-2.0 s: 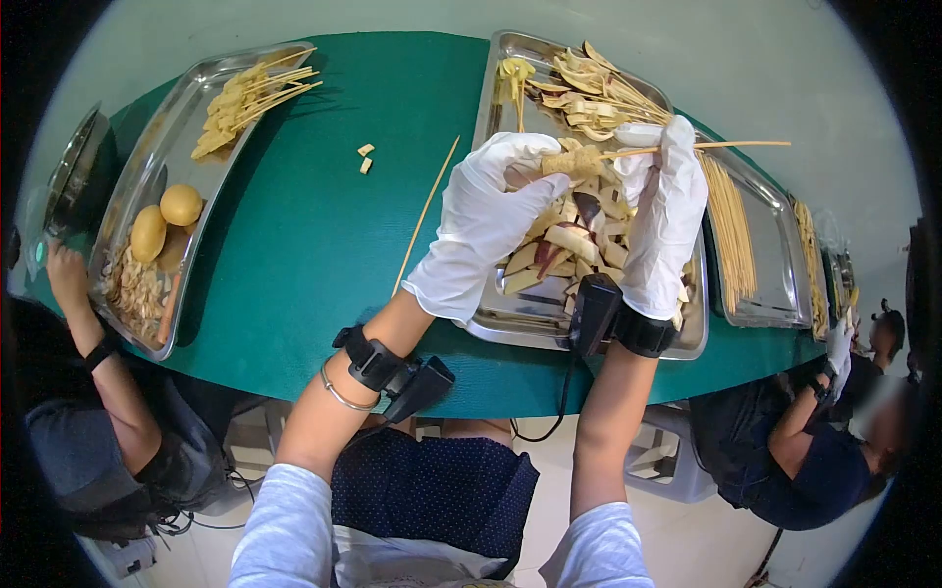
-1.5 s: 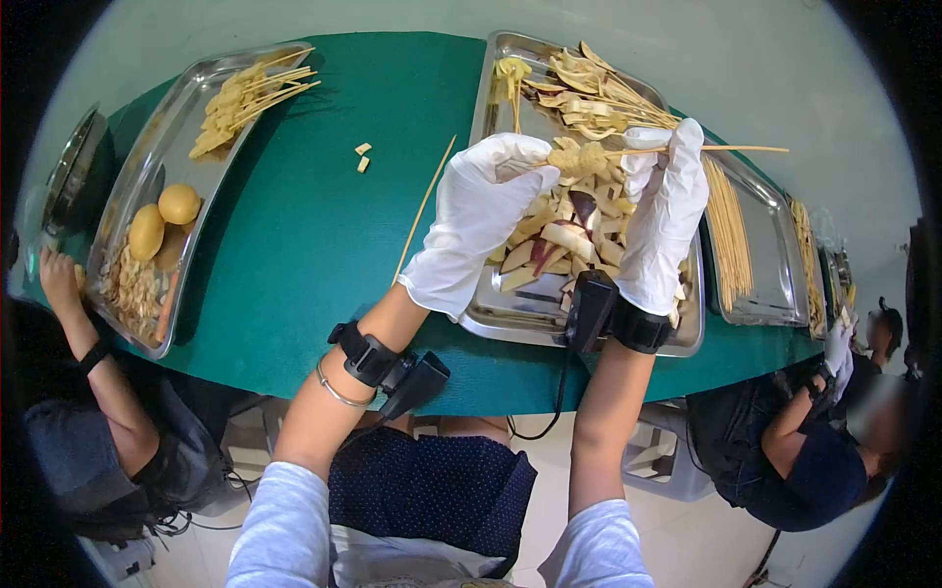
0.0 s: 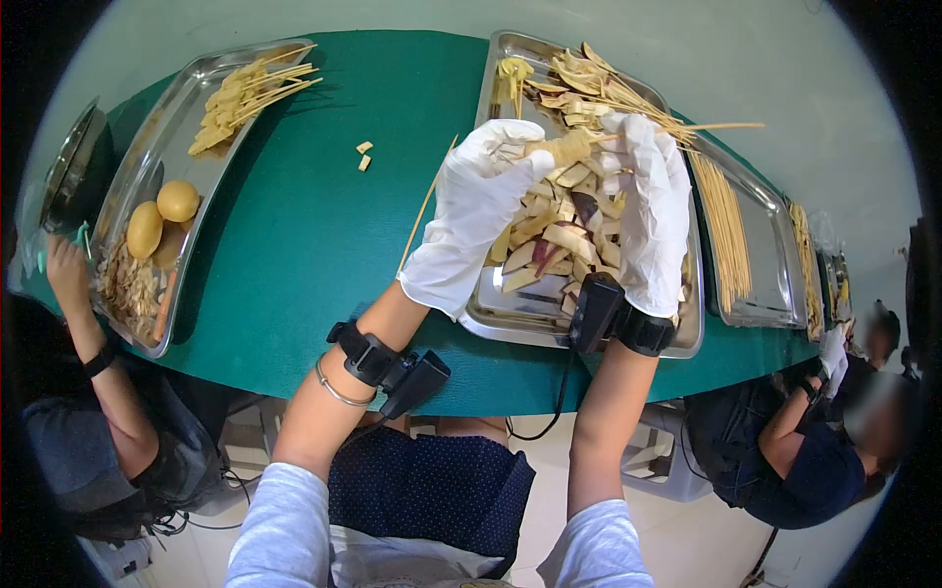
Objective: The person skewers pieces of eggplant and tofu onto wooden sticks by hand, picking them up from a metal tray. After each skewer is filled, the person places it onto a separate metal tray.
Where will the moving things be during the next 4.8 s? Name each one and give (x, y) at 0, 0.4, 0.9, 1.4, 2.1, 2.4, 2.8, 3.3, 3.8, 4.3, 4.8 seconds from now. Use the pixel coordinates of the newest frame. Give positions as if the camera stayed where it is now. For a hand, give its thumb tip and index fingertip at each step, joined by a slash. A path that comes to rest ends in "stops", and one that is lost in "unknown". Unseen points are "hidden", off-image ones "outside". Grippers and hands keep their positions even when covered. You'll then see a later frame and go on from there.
wooden skewer: (645, 134) (655, 133) (649, 129) (644, 130) (640, 131) (660, 129) (639, 121) (630, 121) stops
pale yellow tofu piece: (561, 148) (573, 152) (553, 149) (552, 154) (550, 157) (574, 150) (544, 164) (538, 166) (552, 163) stops
left hand: (546, 163)/(538, 135) (560, 181)/(554, 148) (549, 168)/(542, 142) (541, 172)/(539, 146) (542, 171)/(541, 151) (558, 176)/(550, 129) (549, 176)/(541, 146) (549, 173)/(539, 157) (565, 176)/(553, 144) (547, 173)/(538, 148) (543, 171)/(534, 145)
right hand: (642, 124)/(619, 124) (661, 131)/(637, 127) (636, 127)/(611, 128) (628, 127)/(599, 132) (619, 129)/(596, 139) (655, 126)/(625, 128) (606, 133)/(585, 138) (594, 136)/(572, 137) (616, 129)/(591, 125) (625, 129)/(602, 123) (612, 130)/(586, 130)

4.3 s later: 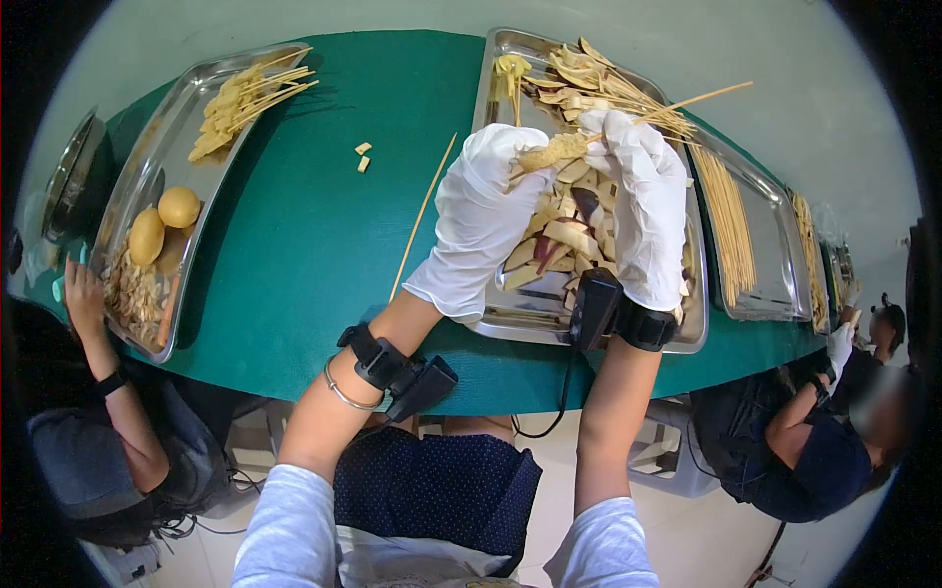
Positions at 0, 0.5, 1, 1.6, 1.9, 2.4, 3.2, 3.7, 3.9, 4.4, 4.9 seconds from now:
wooden skewer: (636, 122) (631, 121) (641, 124) (638, 136) (630, 131) (646, 138) (635, 135) (648, 138) (642, 136) (634, 138) (631, 132)
pale yellow tofu piece: (553, 151) (548, 152) (567, 149) (555, 173) (544, 173) (562, 163) (550, 160) (570, 159) (565, 159) (558, 155) (548, 165)
left hand: (546, 170)/(536, 144) (541, 167)/(531, 142) (552, 172)/(540, 146) (561, 187)/(557, 157) (555, 184)/(549, 155) (560, 179)/(548, 146) (548, 175)/(539, 150) (559, 180)/(550, 147) (553, 176)/(546, 149) (551, 173)/(543, 146) (556, 179)/(551, 145)
right hand: (622, 124)/(599, 118) (610, 125)/(584, 125) (646, 116)/(607, 118) (643, 117)/(606, 125) (624, 119)/(586, 134) (657, 115)/(618, 121) (638, 116)/(609, 130) (669, 122)/(633, 124) (658, 119)/(626, 125) (642, 116)/(611, 128) (635, 114)/(595, 131)

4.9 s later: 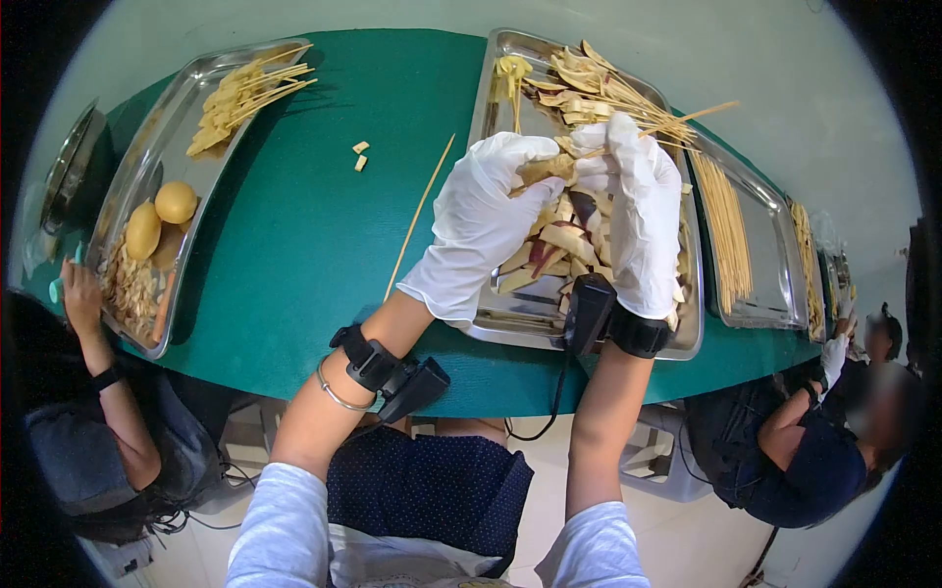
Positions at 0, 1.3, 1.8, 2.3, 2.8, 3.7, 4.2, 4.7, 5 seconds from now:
pale yellow tofu piece: (546, 169) (578, 155) (565, 159) (582, 161) (553, 172) (539, 169) (563, 161) stops
right hand: (635, 120)/(594, 136) (672, 128)/(627, 125) (651, 121)/(601, 132) (668, 124)/(619, 123) (632, 121)/(588, 129) (601, 128)/(563, 143) (644, 123)/(604, 125) (662, 126)/(628, 130) (651, 122)/(618, 137)

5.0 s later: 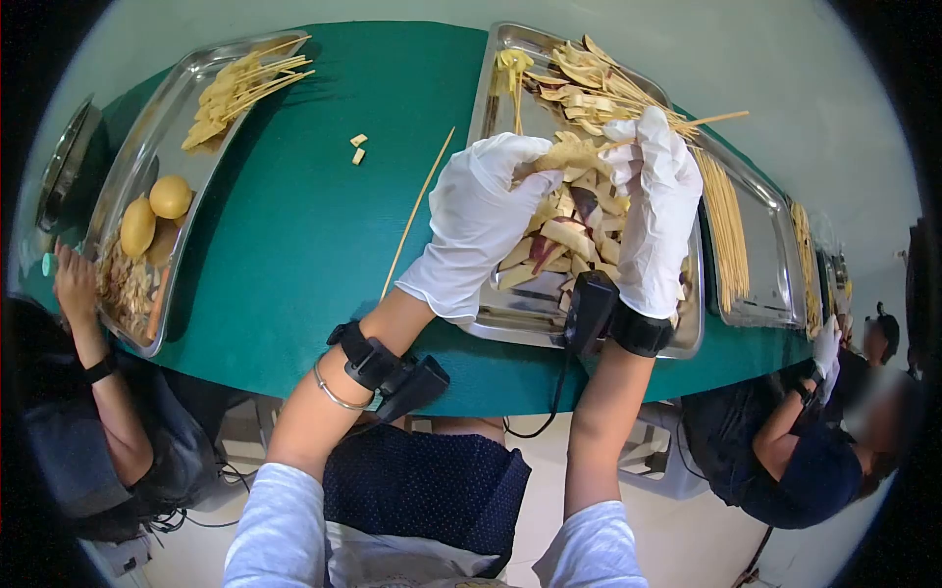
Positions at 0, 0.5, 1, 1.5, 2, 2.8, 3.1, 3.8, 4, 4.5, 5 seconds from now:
wooden skewer: (636, 138) (633, 138) (619, 140) (616, 140) (636, 143) (639, 139) (643, 139) (755, 205) (764, 249) (754, 277) (746, 274)
pale yellow tofu piece: (568, 154) (556, 148) (541, 160) (541, 162) (580, 150) (585, 142) (592, 143) (738, 185) (749, 233) (751, 276) (742, 267)
left hand: (551, 176)/(547, 153) (554, 167)/(545, 133) (547, 178)/(542, 150) (550, 178)/(544, 153) (559, 170)/(550, 143) (551, 161)/(546, 144) (547, 164)/(546, 153) (544, 221)/(540, 187) (551, 206)/(549, 175) (674, 216)/(678, 204) (642, 210)/(651, 201)
right hand: (658, 118)/(623, 133) (654, 118)/(611, 132) (628, 118)/(588, 141) (614, 122)/(585, 144) (675, 123)/(633, 133) (677, 122)/(632, 125) (678, 123)/(635, 126) (809, 229)/(769, 188) (804, 272)/(774, 236) (789, 309)/(768, 267) (789, 309)/(760, 276)

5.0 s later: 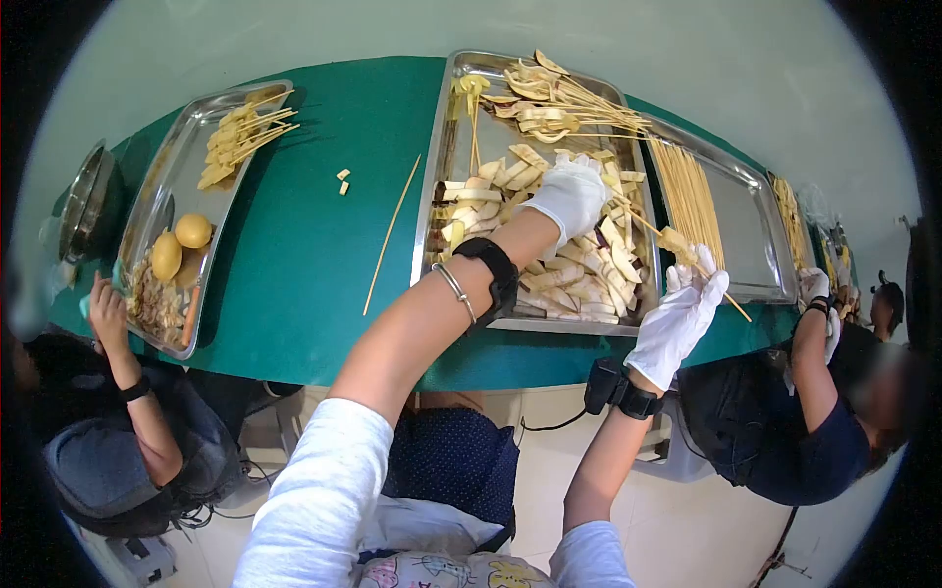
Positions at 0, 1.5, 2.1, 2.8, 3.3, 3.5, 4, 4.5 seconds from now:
wooden skewer: (683, 251) (585, 127) (614, 162) (609, 149) stops
pale yellow tofu piece: (679, 245) (556, 120) (611, 163) (605, 147) (606, 151) stops
pale yellow tofu piece: hidden (472, 183) (468, 205) (467, 180) (481, 176) (479, 176) (478, 180) (500, 203)
left hand: (587, 206)/(598, 197) (469, 188)/(498, 168) (467, 179)/(499, 211) (483, 192)/(502, 174) (496, 208)/(496, 152) (494, 205)/(488, 147) (497, 200)/(497, 162) (502, 225)/(509, 183)
right hand: (730, 279)/(702, 251) (632, 132)/(604, 110) (679, 166)/(645, 136) (666, 161)/(635, 132) stops

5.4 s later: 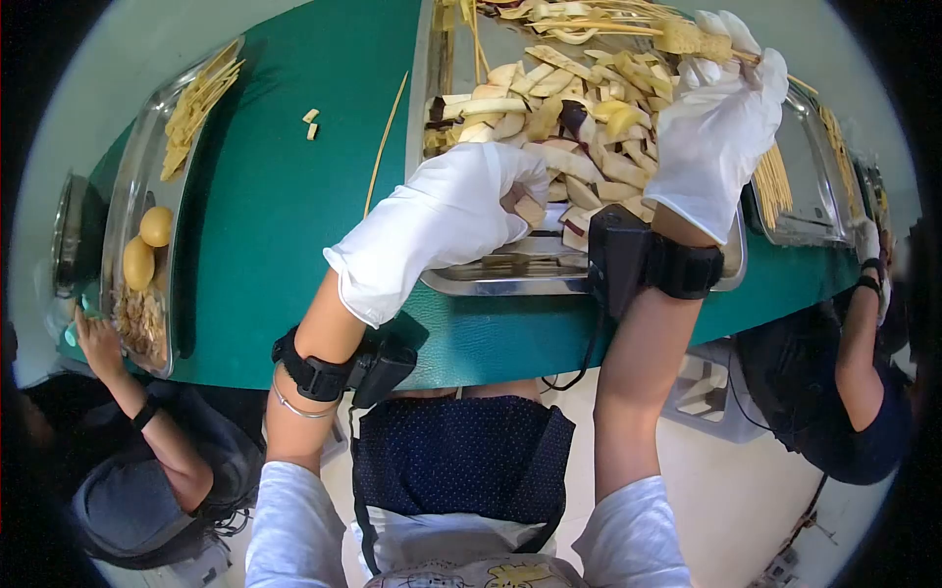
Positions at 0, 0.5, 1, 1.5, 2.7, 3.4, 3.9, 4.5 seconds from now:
wooden skewer: (692, 40) (682, 63) (660, 91) (656, 115) (609, 131) (623, 137) (624, 125) (593, 122)
pale yellow tofu piece: (693, 40) (686, 63) (660, 85) (629, 139) (578, 169) (586, 181) (589, 161) (568, 169)
left hand: (513, 228)/(526, 206) (518, 211)/(527, 188) (520, 217)/(522, 186) (517, 228)/(520, 192) (515, 227)/(516, 195) (512, 227)/(518, 198) (516, 219)/(529, 187) (522, 220)/(523, 194)
right hand: (788, 56)/(746, 29) (774, 59)/(732, 33) (782, 11)/(709, 36) outside/(664, 59) (623, 97)/(578, 117) (640, 100)/(586, 131) (634, 83)/(588, 112) (575, 95)/(565, 123)

